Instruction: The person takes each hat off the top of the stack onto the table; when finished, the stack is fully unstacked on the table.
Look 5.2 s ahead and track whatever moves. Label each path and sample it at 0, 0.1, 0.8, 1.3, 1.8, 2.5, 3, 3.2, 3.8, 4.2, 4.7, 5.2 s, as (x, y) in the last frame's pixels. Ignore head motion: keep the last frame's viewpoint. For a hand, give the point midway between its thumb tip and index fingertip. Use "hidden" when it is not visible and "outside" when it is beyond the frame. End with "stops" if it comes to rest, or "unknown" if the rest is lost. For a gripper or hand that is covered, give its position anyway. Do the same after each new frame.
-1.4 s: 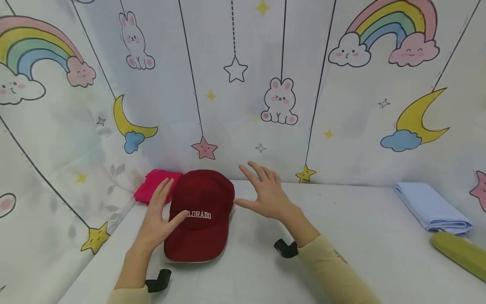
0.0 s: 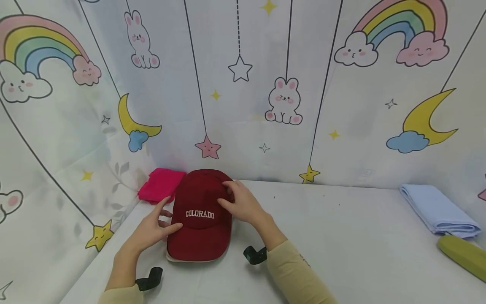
dark red COLORADO cap: (200, 215) (200, 214) (198, 213) (196, 213) (193, 208) (209, 191) (234, 180) (244, 178) (275, 183) (277, 192) (273, 196) (270, 196)
left hand: (176, 213) (177, 214) (176, 221) (176, 220) (173, 212) (187, 196) (213, 182) (222, 178) (255, 185) (261, 195) (255, 198) (252, 198)
right hand: (222, 194) (222, 193) (219, 190) (216, 189) (216, 183) (235, 165) (262, 156) (273, 153) (301, 161) (299, 170) (292, 177) (287, 189)

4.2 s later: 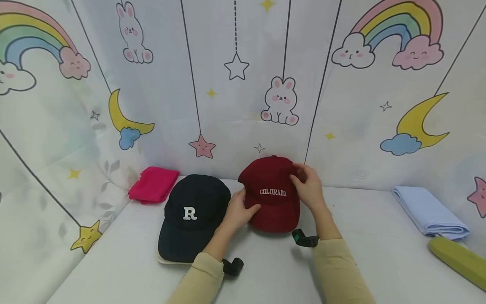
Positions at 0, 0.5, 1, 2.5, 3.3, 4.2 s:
left hand: (256, 196) (250, 199) (247, 198) (185, 189) (168, 196) (167, 205)
right hand: (295, 171) (288, 178) (283, 190) (279, 190) (258, 177) (212, 193)

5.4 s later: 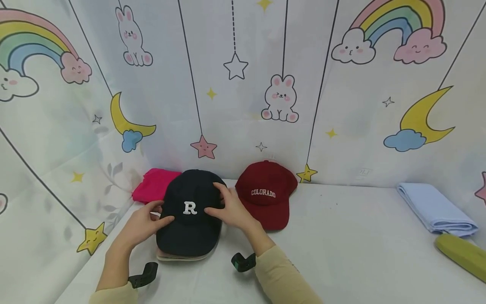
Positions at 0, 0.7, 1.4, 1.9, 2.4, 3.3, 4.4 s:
black cap with white R: (191, 212) (195, 204) (199, 196) (204, 191) (217, 188) (249, 183) (279, 181)
left hand: (169, 212) (172, 204) (174, 195) (180, 191) (193, 188) (225, 180) (255, 177)
right hand: (210, 197) (216, 191) (220, 181) (226, 176) (239, 172) (270, 169) (303, 169)

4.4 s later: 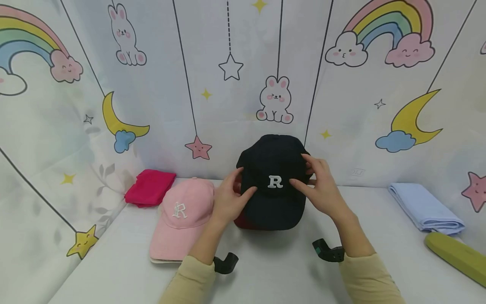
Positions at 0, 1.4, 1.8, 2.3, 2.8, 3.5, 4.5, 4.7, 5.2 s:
black cap with white R: (274, 182) (321, 184) (326, 189) (324, 198) (322, 201) (314, 197) stops
left hand: (251, 178) (296, 183) (302, 189) (304, 198) (295, 196) (228, 186) (165, 197) (164, 202) (167, 212)
right hand: (298, 169) (347, 171) (351, 176) (346, 185) (338, 197) (333, 196) (329, 193) stops

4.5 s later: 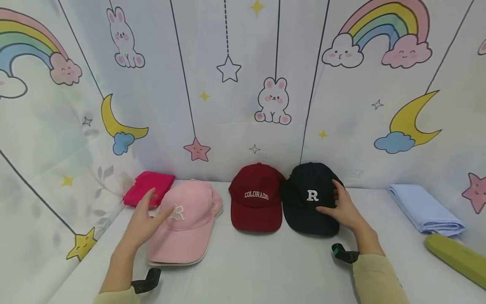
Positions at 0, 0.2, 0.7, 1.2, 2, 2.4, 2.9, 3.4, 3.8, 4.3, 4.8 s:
pink cap with ornate R: (183, 220) (183, 220) (183, 220) (183, 220) (183, 220) (183, 220) (183, 220) (182, 220) (182, 219) (181, 214) (182, 206)
left hand: (163, 199) (162, 204) (165, 214) (167, 219) (165, 220) (165, 220) (166, 221) (165, 222) (166, 221) (165, 216) (163, 207)
right hand: (328, 194) (327, 194) (328, 192) (334, 184) (281, 167) (240, 177) (214, 200) (206, 215) (204, 214) (202, 207) (204, 195)

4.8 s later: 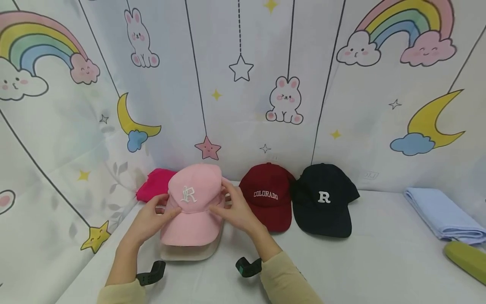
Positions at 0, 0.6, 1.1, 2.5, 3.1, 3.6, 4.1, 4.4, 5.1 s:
pink cap with ornate R: (192, 203) (203, 194) (215, 190) (299, 183) (359, 180) (409, 195) (404, 212) (399, 216) (394, 215)
left hand: (175, 204) (185, 195) (196, 191) (278, 181) (334, 178) (378, 195) (379, 218) (377, 219) (354, 211)
right hand: (214, 193) (224, 183) (236, 177) (321, 171) (382, 171) (438, 181) (434, 201) (416, 209) (408, 205)

